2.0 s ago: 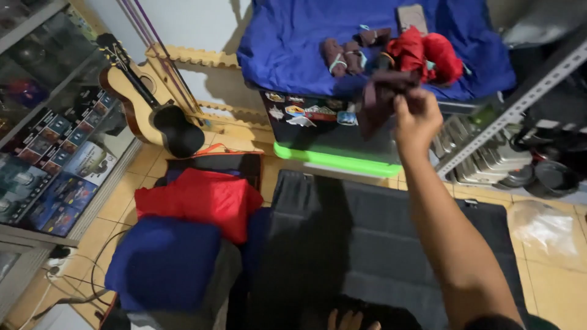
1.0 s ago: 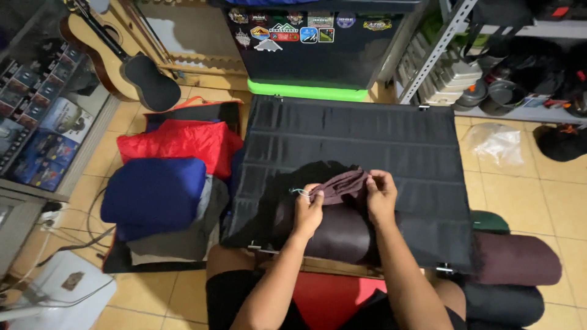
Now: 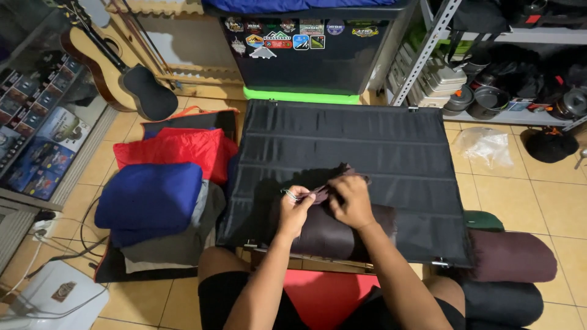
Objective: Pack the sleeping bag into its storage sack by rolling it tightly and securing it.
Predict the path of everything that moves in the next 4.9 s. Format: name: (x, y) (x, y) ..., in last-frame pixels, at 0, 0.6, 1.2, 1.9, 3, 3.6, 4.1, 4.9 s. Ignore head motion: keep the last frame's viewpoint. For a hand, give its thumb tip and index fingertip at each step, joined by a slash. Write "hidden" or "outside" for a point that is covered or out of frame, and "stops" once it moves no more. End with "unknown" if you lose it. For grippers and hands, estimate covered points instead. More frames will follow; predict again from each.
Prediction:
maroon drawstring storage sack: (328, 186) (322, 185) (306, 166) (337, 178) (322, 177) (328, 178) stops
rolled dark brown sleeping bag: (332, 233) (332, 233) (332, 233) (332, 233) (332, 233) (331, 224) (335, 234) (348, 263)
left hand: (314, 195)/(309, 192) (298, 179)/(294, 178) (268, 138)/(263, 138) (321, 170)/(320, 174) (332, 207)/(315, 184) (355, 223)/(339, 195) (364, 220)/(345, 203) (322, 231)/(334, 244)
right hand: (331, 197)/(328, 183) (323, 210)/(330, 211) (320, 207)/(329, 205) (316, 204)/(346, 167) (342, 198)/(348, 181) (360, 267)/(359, 268) (350, 259)/(340, 264) (387, 263)/(393, 238)

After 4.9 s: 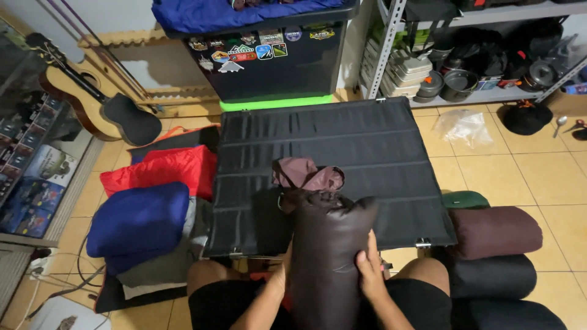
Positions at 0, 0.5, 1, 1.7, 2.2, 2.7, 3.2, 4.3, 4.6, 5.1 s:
maroon drawstring storage sack: (306, 175) (306, 175) (306, 175) (307, 181) (335, 193) (347, 195) (344, 198) (347, 217) (341, 201) (308, 204)
rolled dark brown sleeping bag: (330, 258) (336, 265) (383, 259) (379, 278) (383, 283) (388, 281) (392, 274) (396, 286) (385, 269) (325, 292)
left hand: (300, 231)/(315, 242) (321, 235)/(324, 236) (328, 247)/(330, 242) (325, 194)/(321, 188) (360, 234)/(368, 227) (352, 240)/(351, 220) (332, 248)/(335, 234) (358, 271)/(347, 261) (330, 232)/(320, 224) (294, 247)/(292, 246)
right hand: (362, 253)/(368, 228) (362, 248)/(346, 229) (357, 241)/(360, 211) (357, 268)/(366, 228) (361, 272)/(368, 229) (371, 267)/(373, 228) (379, 260)/(384, 228) (379, 246)/(379, 222) (363, 225)/(372, 204) (324, 232)/(331, 224)

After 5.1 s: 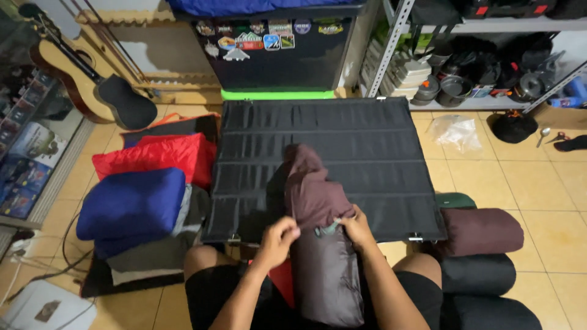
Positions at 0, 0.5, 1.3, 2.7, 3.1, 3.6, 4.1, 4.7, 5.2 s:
maroon drawstring storage sack: (314, 191) (311, 195) (310, 200) (317, 172) (318, 162) (318, 162) (315, 168) (306, 168) (302, 163)
rolled dark brown sleeping bag: (328, 273) (326, 288) (322, 282) (329, 249) (327, 235) (326, 237) (335, 244) (326, 235) (313, 229)
left hand: (299, 230)/(297, 229) (336, 248)/(332, 250) (304, 203)/(278, 193) (301, 193)/(293, 188) (317, 202)/(315, 201) (323, 206)/(317, 191) (341, 213)/(339, 213) (304, 215)/(305, 221) (309, 206)/(301, 204)
right hand: (329, 218)/(336, 210) (343, 218)/(344, 216) (329, 233)/(339, 214) (330, 209)/(353, 201) (327, 196)/(349, 191) (331, 203)/(348, 195) (337, 212)/(348, 191) (329, 217)/(340, 192) (303, 239)/(324, 200)

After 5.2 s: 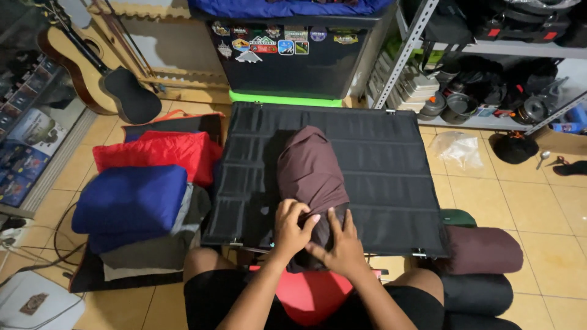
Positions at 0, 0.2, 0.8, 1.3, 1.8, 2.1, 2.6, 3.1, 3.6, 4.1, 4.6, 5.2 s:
maroon drawstring storage sack: (312, 171) (310, 171) (309, 178) (306, 178) (310, 189) (308, 190) (301, 180) (303, 183) (305, 192) (305, 195) (297, 189) (301, 185)
rolled dark brown sleeping bag: (319, 238) (318, 239) (322, 247) (323, 251) (325, 262) (322, 261) (315, 246) (323, 252) (328, 261) (323, 260) (337, 228) (349, 226)
left hand: (317, 215)/(308, 212) (317, 210)/(314, 212) (320, 231)/(320, 236) (325, 252)/(318, 229) (319, 247)/(304, 250) (306, 249)/(297, 250) (290, 239)/(290, 226) (312, 241)/(308, 239) (325, 259)/(308, 253) (313, 256)/(293, 259) (318, 246)/(304, 241) (338, 224)/(337, 221)
right hand: (308, 249)/(331, 209) (305, 254)/(325, 213) (313, 256)/(327, 234) (332, 221)/(333, 216) (329, 245)/(344, 245) (336, 250)/(340, 229) (314, 240)/(326, 218) (332, 227)/(340, 228) (331, 255)/(342, 240) (332, 246)/(346, 216) (327, 235)/(346, 202) (342, 234)/(356, 214)

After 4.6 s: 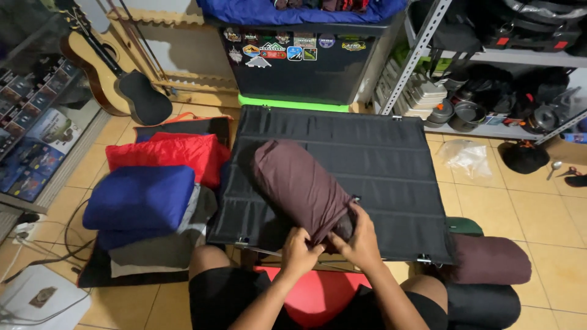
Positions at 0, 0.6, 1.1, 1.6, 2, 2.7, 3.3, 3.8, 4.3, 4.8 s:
maroon drawstring storage sack: (303, 189) (306, 185) (309, 191) (321, 183) (310, 189) (322, 185) (331, 185) (338, 184) stops
rolled dark brown sleeping bag: (341, 229) (354, 227) hidden hidden hidden hidden hidden hidden hidden hidden
left hand: (322, 246)/(309, 241) (342, 225)/(342, 222) (341, 252)/(329, 242) (335, 234)/(332, 236) (318, 244)/(315, 244) (327, 245)/(322, 232) (356, 246)/(356, 242) (340, 249)/(331, 246) (349, 249)/(349, 252) (333, 251)/(327, 242)
right hand: (331, 235)/(351, 203) (346, 235)/(361, 215) (332, 252)/(365, 214) (357, 232)/(372, 219) (328, 244)/(355, 220) (346, 232)/(339, 234) (340, 246)/(343, 243) (351, 241)/(358, 235) (339, 245)/(340, 241) (342, 247)/(348, 251)

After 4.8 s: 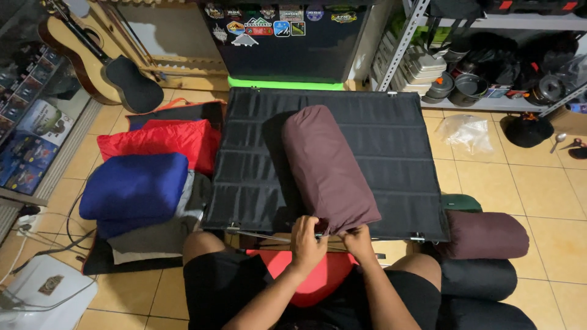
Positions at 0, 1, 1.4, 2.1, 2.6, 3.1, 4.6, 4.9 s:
maroon drawstring storage sack: (330, 169) (303, 193) (305, 201) (315, 188) (318, 183) (321, 201) (322, 190) (316, 190)
left hand: (324, 234)/(318, 225) (326, 204)/(316, 181) (265, 176)/(253, 160) (306, 173)/(290, 154) (318, 167)/(311, 153) (244, 166)/(254, 161) (304, 176)/(297, 163) (280, 172)/(272, 162)
right hand: (335, 229)/(341, 233) (357, 220)/(356, 206) (380, 216)/(353, 220) (374, 174)/(382, 185) (332, 182)/(340, 163) (395, 198)/(400, 200) (322, 193)/(332, 169) (334, 180)/(349, 164)

